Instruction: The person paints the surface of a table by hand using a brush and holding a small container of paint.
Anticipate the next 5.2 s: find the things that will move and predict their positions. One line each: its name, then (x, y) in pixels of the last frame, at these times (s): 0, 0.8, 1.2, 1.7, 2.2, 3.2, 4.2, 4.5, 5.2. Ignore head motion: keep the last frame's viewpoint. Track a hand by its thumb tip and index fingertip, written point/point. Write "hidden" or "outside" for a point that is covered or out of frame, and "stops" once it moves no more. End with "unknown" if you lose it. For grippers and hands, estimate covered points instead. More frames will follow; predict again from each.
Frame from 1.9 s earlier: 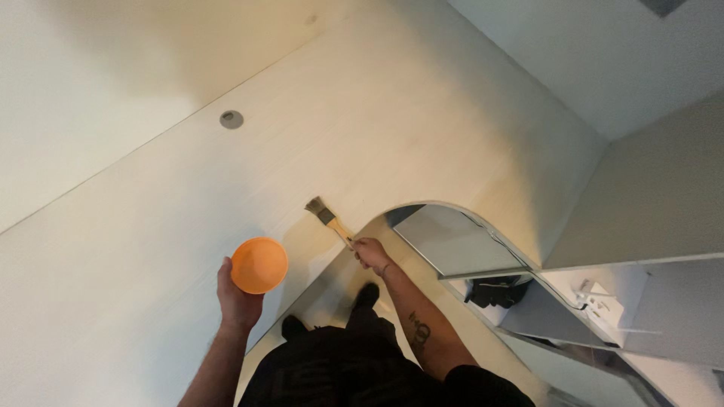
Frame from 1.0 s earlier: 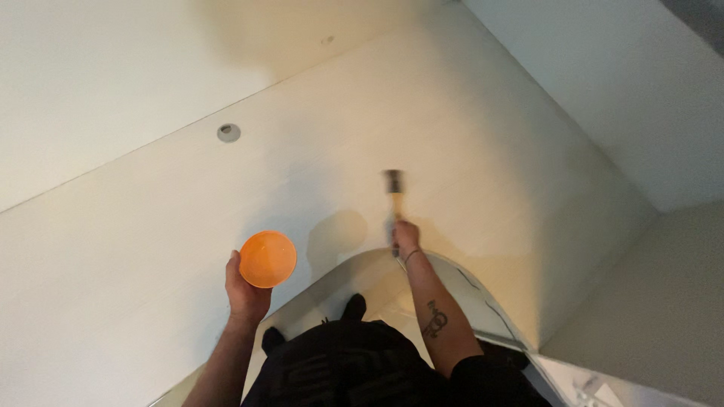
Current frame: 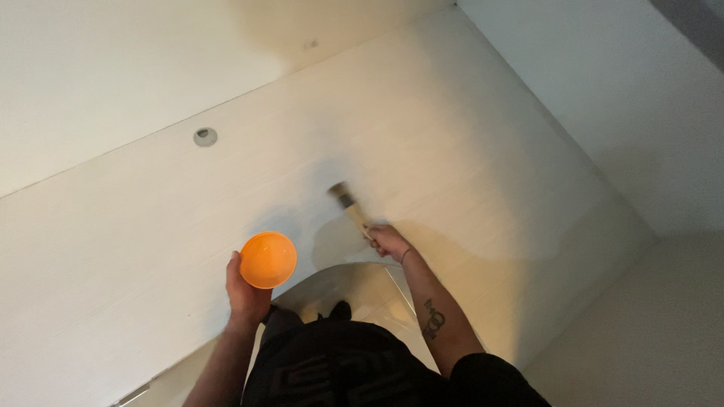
orange plastic bowl: (268, 260) (231, 260) (205, 279) (183, 285) (177, 281) (157, 291) (125, 304) stops
paintbrush with wooden handle: (353, 210) (343, 186) (320, 190) (384, 179) (285, 179) (353, 144) (276, 129) (263, 133) (287, 130)
left hand: (234, 253)/(261, 241) (191, 256)/(220, 243) (161, 282)/(193, 264) (137, 290)/(169, 270) (130, 287)/(163, 268) (107, 301)/(142, 277) (69, 320)/(107, 291) (68, 326)/(102, 295) (67, 321)/(100, 294)
right hand: (372, 228)/(370, 233) (354, 207)/(350, 212) (326, 216)/(330, 220) (369, 187)/(364, 195) (305, 200)/(303, 208) (339, 150)/(334, 160) (282, 151)/(281, 159) (269, 154)/(268, 159) (288, 144)/(286, 152)

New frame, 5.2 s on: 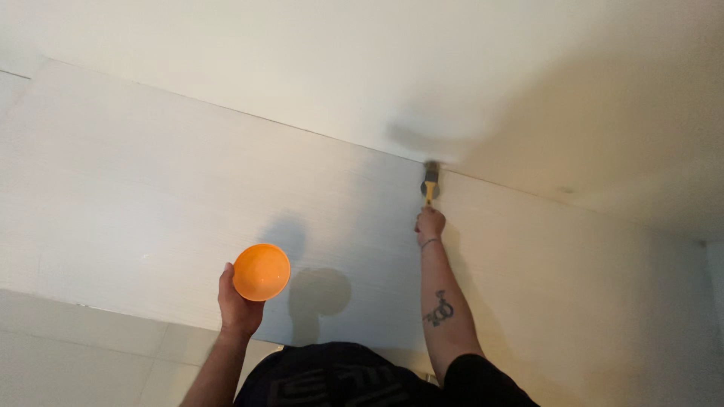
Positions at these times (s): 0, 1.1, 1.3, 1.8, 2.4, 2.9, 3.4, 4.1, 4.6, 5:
orange plastic bowl: (261, 272) (276, 272) (271, 272) (286, 271) (292, 271) (274, 276) (272, 271) (285, 270) (291, 272) (280, 275)
paintbrush with wooden handle: (430, 188) (391, 190) (412, 204) (401, 216) (367, 225) (399, 219) (444, 222) (434, 229) (397, 236) (441, 234)
left hand: (227, 267)/(253, 257) (243, 264)/(270, 255) (238, 264)/(265, 256) (255, 261)/(281, 253) (260, 261)/(287, 253) (240, 269)/(264, 260) (239, 265)/(266, 256) (253, 261)/(280, 253) (259, 264)/(284, 255) (248, 266)/(274, 256)
right hand: (425, 200)/(420, 205) (394, 213)/(391, 222) (405, 215)/(405, 219) (395, 236)/(390, 244) (382, 246)/(376, 252) (386, 239)/(378, 246) (442, 243)/(433, 246) (437, 245)/(431, 257) (392, 262)/(391, 268) (441, 249)/(438, 259)

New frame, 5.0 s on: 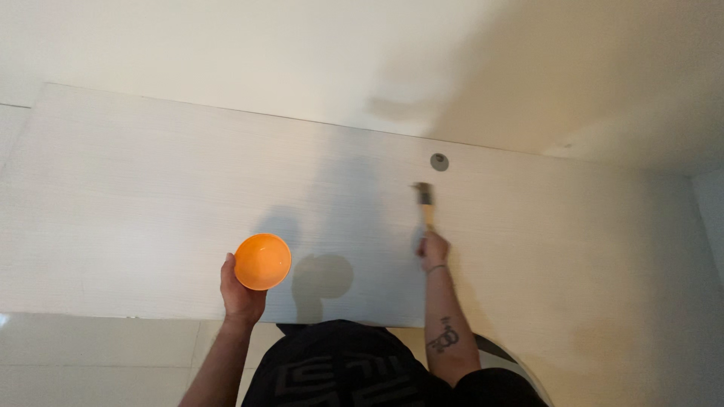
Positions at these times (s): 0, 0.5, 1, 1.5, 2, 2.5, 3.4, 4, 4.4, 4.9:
orange plastic bowl: (262, 262) (251, 265) (253, 268) (268, 266) (294, 257) (307, 258) (304, 257) (301, 253) (283, 260) (279, 257)
paintbrush with wooden handle: (427, 209) (505, 243) (404, 204) (362, 207) (415, 219) (424, 222) (428, 226) (375, 249) (491, 251) (351, 195)
left hand: (228, 256)/(255, 244) (216, 261)/(244, 250) (216, 264)/(244, 252) (235, 260)/(262, 248) (263, 248)/(288, 240) (277, 249)/(302, 242) (275, 248)/(300, 241) (272, 242)/(297, 236) (251, 252)/(277, 248) (244, 249)/(271, 240)
right hand: (428, 225)/(425, 235) (493, 248)/(488, 248) (386, 215)/(379, 225) (367, 229)/(360, 238) (412, 243)/(409, 249) (436, 246)/(431, 251) (436, 248)/(433, 253) (390, 276)/(385, 280) (481, 263)/(471, 270) (357, 219)/(351, 227)

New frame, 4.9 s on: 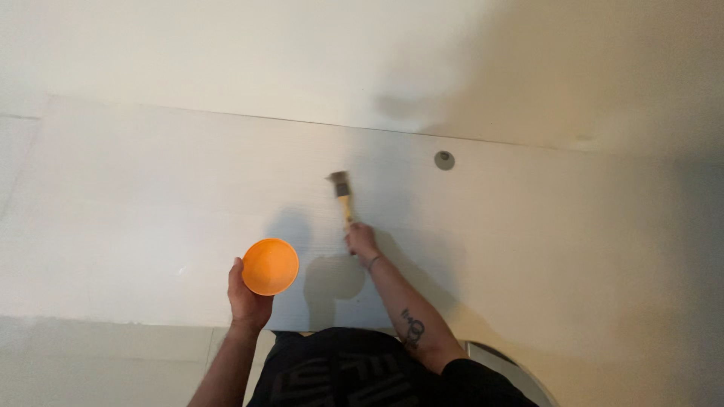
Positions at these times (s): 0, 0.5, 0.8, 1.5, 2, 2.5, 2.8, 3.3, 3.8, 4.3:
orange plastic bowl: (270, 267) (253, 279) (264, 270) (270, 255) (276, 257) (267, 256) (265, 256) (244, 263) (256, 248) (267, 237)
paintbrush with wooden handle: (344, 200) (387, 200) (363, 196) (384, 187) (335, 208) (412, 193) (335, 192) (387, 176) (361, 182) (406, 178)
left hand: (235, 261)/(262, 250) (216, 276)/(244, 263) (229, 264)/(257, 253) (236, 249)/(261, 239) (243, 250)/(268, 241) (234, 251)/(261, 242) (229, 250)/(257, 239) (208, 262)/(233, 248) (221, 244)/(246, 230) (231, 233)/(257, 221)
right hand: (350, 224)/(345, 232) (371, 214)/(365, 227) (360, 215)/(357, 225) (384, 205)/(378, 211) (349, 232)/(344, 237) (399, 206)/(397, 211) (340, 214)/(338, 219) (376, 192)/(373, 198) (368, 203)/(365, 209) (397, 193)/(391, 198)

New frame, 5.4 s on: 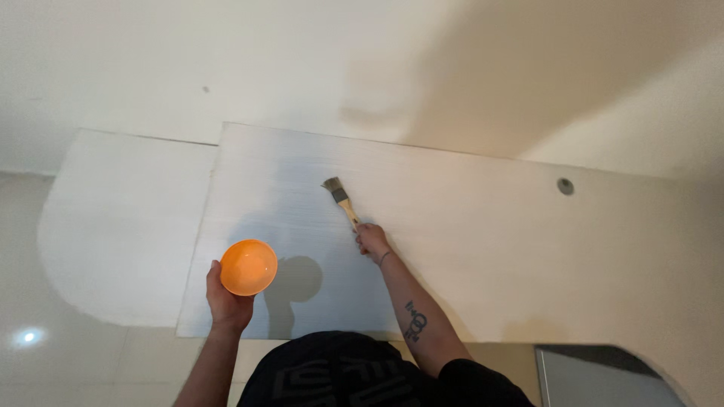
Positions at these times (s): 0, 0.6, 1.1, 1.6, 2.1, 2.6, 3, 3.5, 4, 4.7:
orange plastic bowl: (249, 268) (301, 253) (303, 260) (293, 265) (287, 269) (294, 270) (300, 273) (299, 273) (282, 267) (226, 292)
paintbrush with wooden handle: (345, 203) (432, 208) (452, 212) (418, 213) (371, 217) (398, 223) (425, 221) (449, 237) (422, 232) (316, 193)
left hand: (213, 264)/(239, 251) (271, 242)/(298, 236) (272, 250)/(298, 243) (262, 256)/(287, 248) (255, 262)/(282, 252) (263, 261)/(287, 255) (270, 264)/(296, 256) (270, 263)/(295, 256) (250, 260)/(277, 251) (188, 295)/(215, 276)
right hand: (358, 224)/(353, 232) (439, 227)/(432, 234) (448, 229)/(440, 233) (407, 230)/(401, 238) (380, 241)/(375, 248) (414, 243)/(409, 251) (435, 241)/(428, 248) (439, 255)/(430, 263) (404, 241)/(394, 248) (317, 213)/(313, 221)

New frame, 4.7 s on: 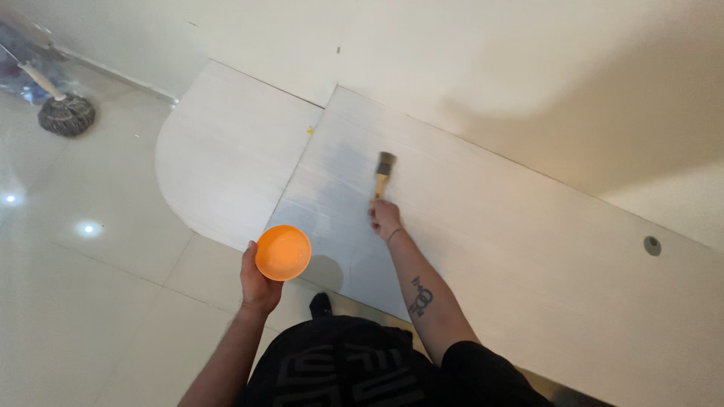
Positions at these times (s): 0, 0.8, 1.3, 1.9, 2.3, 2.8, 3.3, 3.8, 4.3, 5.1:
orange plastic bowl: (283, 252) (313, 244) (332, 237) (332, 240) (325, 253) (354, 241) (373, 241) (362, 242) (383, 248) (377, 252)
paintbrush with wooden handle: (381, 179) (398, 201) (479, 211) (487, 206) (417, 163) (419, 188) (506, 220) (417, 208) (521, 249) (477, 252)
left hand: (249, 244)/(276, 234) (285, 232)/(310, 226) (305, 221)/(330, 218) (304, 226)/(330, 222) (296, 242)/(321, 235) (329, 223)/(353, 223) (349, 221)/(372, 223) (337, 225)/(359, 224) (360, 229)/(382, 232) (356, 233)/(377, 235)
right hand: (376, 199)/(371, 206) (415, 226)/(411, 232) (476, 228)/(469, 234) (464, 207)/(465, 208) (403, 178)/(404, 181) (431, 212)/(428, 218) (498, 236)/(491, 240) (407, 234)/(402, 243) (523, 272)/(514, 274) (483, 279)/(477, 280)

